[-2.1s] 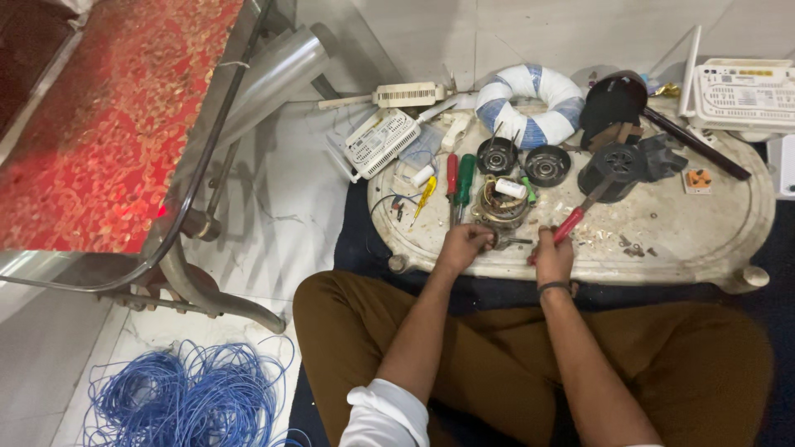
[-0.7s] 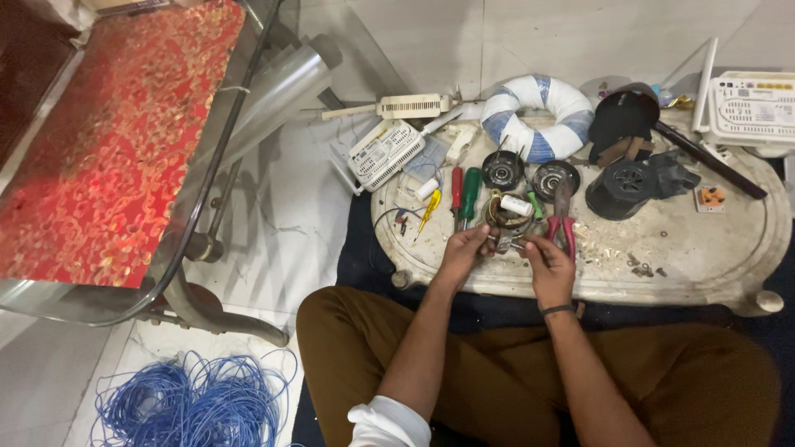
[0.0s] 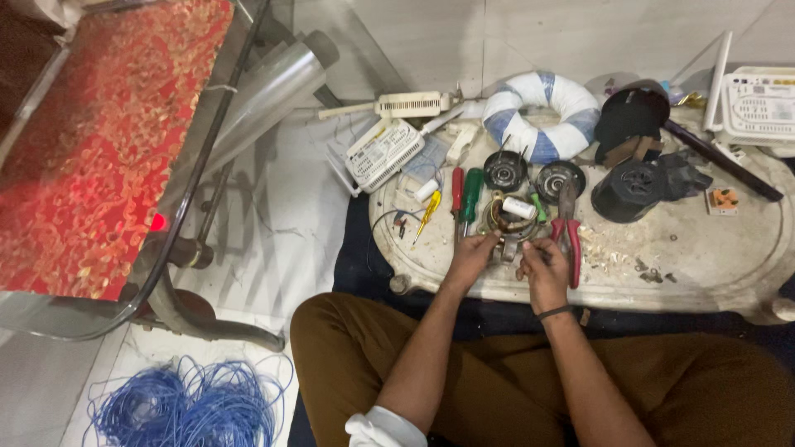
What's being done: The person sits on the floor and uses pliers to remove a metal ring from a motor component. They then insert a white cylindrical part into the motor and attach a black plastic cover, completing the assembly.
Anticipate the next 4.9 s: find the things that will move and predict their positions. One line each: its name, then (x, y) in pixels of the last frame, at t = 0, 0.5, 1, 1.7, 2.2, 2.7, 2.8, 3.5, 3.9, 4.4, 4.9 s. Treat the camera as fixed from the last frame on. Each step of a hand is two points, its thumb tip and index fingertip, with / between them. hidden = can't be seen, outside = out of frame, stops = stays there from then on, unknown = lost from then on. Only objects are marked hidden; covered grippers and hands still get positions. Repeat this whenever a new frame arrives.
left hand: (497, 234)/(502, 250) (486, 234)/(491, 244) (492, 230)/(493, 240) (488, 228)/(492, 221) (490, 224)/(496, 244) (490, 231)/(489, 245) (490, 226)/(484, 250) (487, 229)/(491, 239) (490, 226)/(493, 249) stops

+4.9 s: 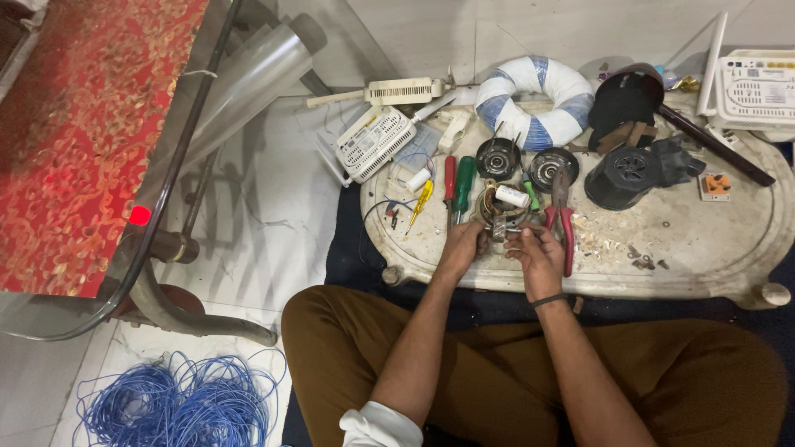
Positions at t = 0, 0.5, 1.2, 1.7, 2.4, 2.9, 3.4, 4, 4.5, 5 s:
metal rotor with shaft: (499, 228) (499, 231) (496, 231) (494, 231) (492, 238) (491, 230) (490, 230) (503, 234) (523, 228) (509, 216)
left hand: (481, 222)/(484, 243) (477, 222)/(485, 243) (478, 223)/(483, 238) (478, 223)/(475, 250) (480, 223)/(481, 241) (476, 219)/(479, 247) (478, 222)/(480, 241) (487, 231)/(495, 232) (498, 240)/(510, 227) (489, 226)/(496, 210)
right hand: (527, 232)/(521, 228) (517, 234)/(519, 232) (516, 238)/(518, 221) (523, 231)/(519, 245) (515, 234)/(515, 233) (524, 229)/(518, 249) (521, 235)/(513, 242) (518, 240)/(514, 231) (544, 230)/(539, 222) (522, 224)/(522, 214)

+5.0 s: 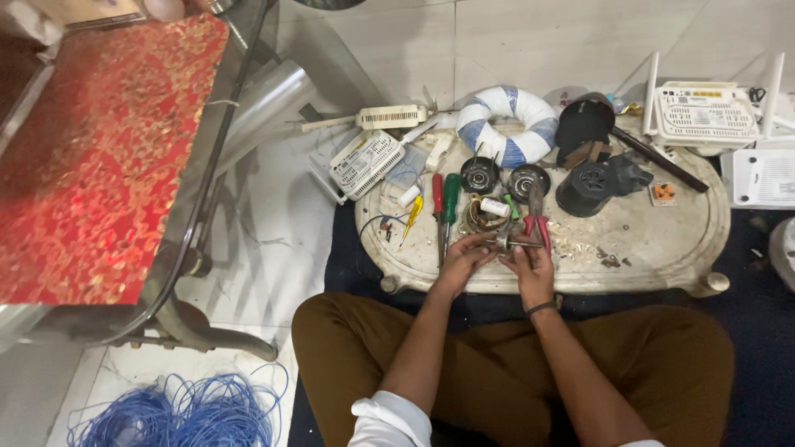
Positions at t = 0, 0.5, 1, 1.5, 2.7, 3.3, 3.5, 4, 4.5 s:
metal rotor with shaft: (506, 241) (504, 221) (518, 197) (512, 207) (493, 225) stops
round motor stator with copper windings: (488, 215) (488, 215) (488, 215) (495, 234) (489, 238) stops
white cylindrical capacitor: (494, 207) (494, 207) (494, 207) (493, 218) (470, 207) stops
left hand: (487, 252)/(493, 235) (484, 235)/(487, 217) (486, 206)/(478, 182) (486, 224)/(490, 201) (469, 210)/(468, 203) (469, 212)/(469, 208) (471, 215)/(470, 210) (472, 216)/(472, 212) (477, 216)/(470, 204)
right hand: (519, 250)/(518, 238) (500, 237)/(516, 212) (513, 206)/(525, 187) (511, 214)/(523, 198) (489, 242)/(498, 213) (492, 245)/(498, 226) (498, 234)/(495, 227) (495, 231)/(496, 220) (492, 230)/(495, 221)

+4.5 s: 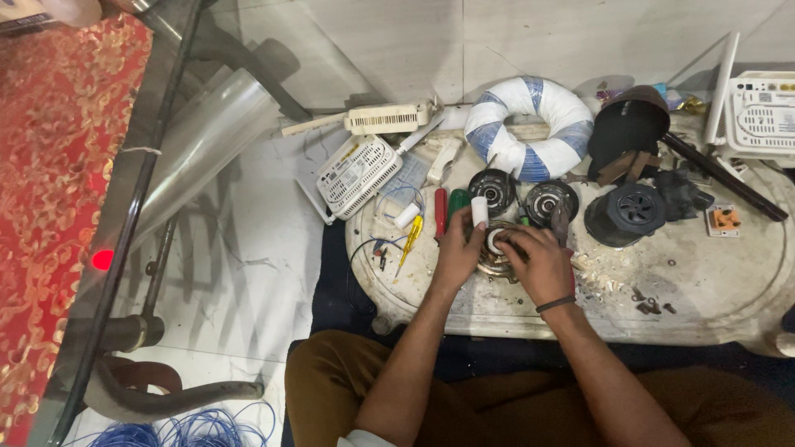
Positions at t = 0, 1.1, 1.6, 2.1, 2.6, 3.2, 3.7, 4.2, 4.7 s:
red-handled pliers: (560, 231) (556, 250) (562, 225) (545, 230) (529, 251) (543, 244) (533, 247) (569, 220) (561, 240)
metal rotor with shaft: (498, 241) (499, 238) (503, 243) (503, 244) (502, 248) (509, 244) (503, 245) (457, 214) (460, 232)
left hand: (483, 223)/(474, 207) (497, 233)/(498, 222) (503, 244)/(506, 227) (501, 245)/(507, 231) (503, 245)/(505, 240) (510, 245)/(512, 234) (504, 243)/(506, 240) (450, 203)/(461, 199) (447, 206)/(457, 209)
right hand: (499, 245)/(503, 233) (531, 281)/(570, 242) (539, 253)/(585, 219) (543, 270)/(551, 208) (555, 286)/(535, 233) (555, 277)/(547, 224) (549, 281)/(536, 226) (563, 255)/(575, 194) (565, 276)/(576, 222)

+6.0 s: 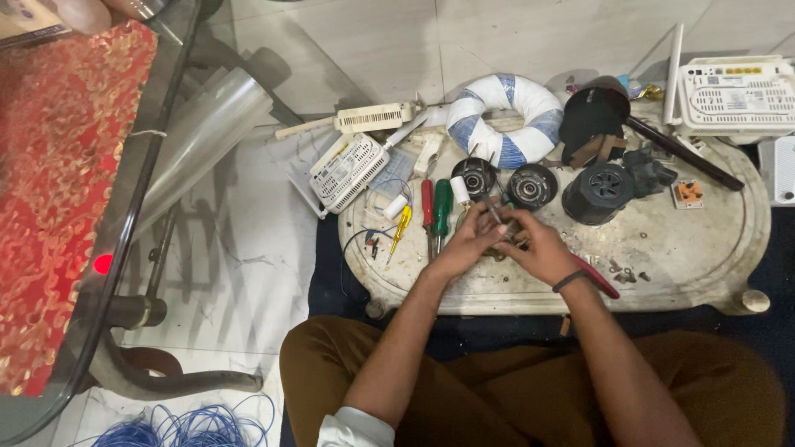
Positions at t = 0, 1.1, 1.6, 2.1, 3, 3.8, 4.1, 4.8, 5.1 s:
round motor stator with copper windings: (493, 237) (466, 208) (485, 213) (487, 217) (498, 220) (495, 221) stops
left hand: (503, 228)/(499, 200) (442, 199)/(457, 197) (474, 209)/(476, 208) (468, 209)/(477, 212) (477, 212)/(487, 211) (481, 210)/(492, 216) (480, 210)/(491, 220) (477, 208)/(489, 218) (472, 207)/(486, 212)
right hand: (497, 250)/(502, 214) (502, 238)/(511, 205) (494, 236)/(509, 206) stops

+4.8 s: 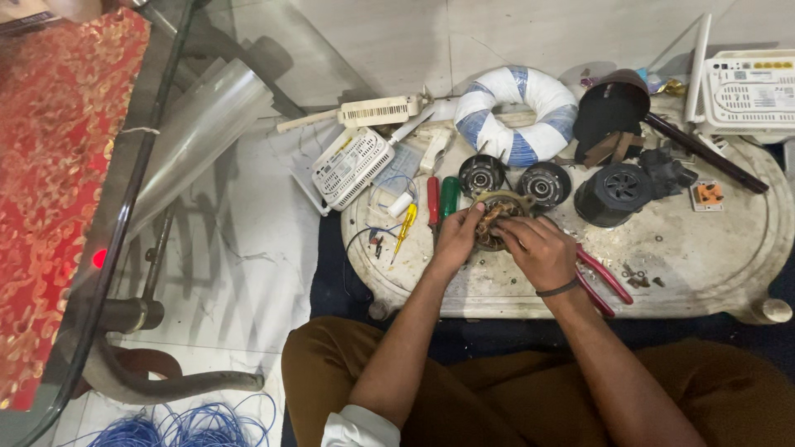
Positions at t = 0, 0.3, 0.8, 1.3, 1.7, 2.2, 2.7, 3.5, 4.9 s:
left hand: (481, 205)/(494, 215) (476, 203)/(491, 209) (479, 205)/(493, 208) (469, 201)/(486, 202) (476, 202)/(487, 205) (468, 199)/(484, 199) (466, 200)/(480, 200) (471, 202)/(488, 206) (469, 202)/(489, 206)

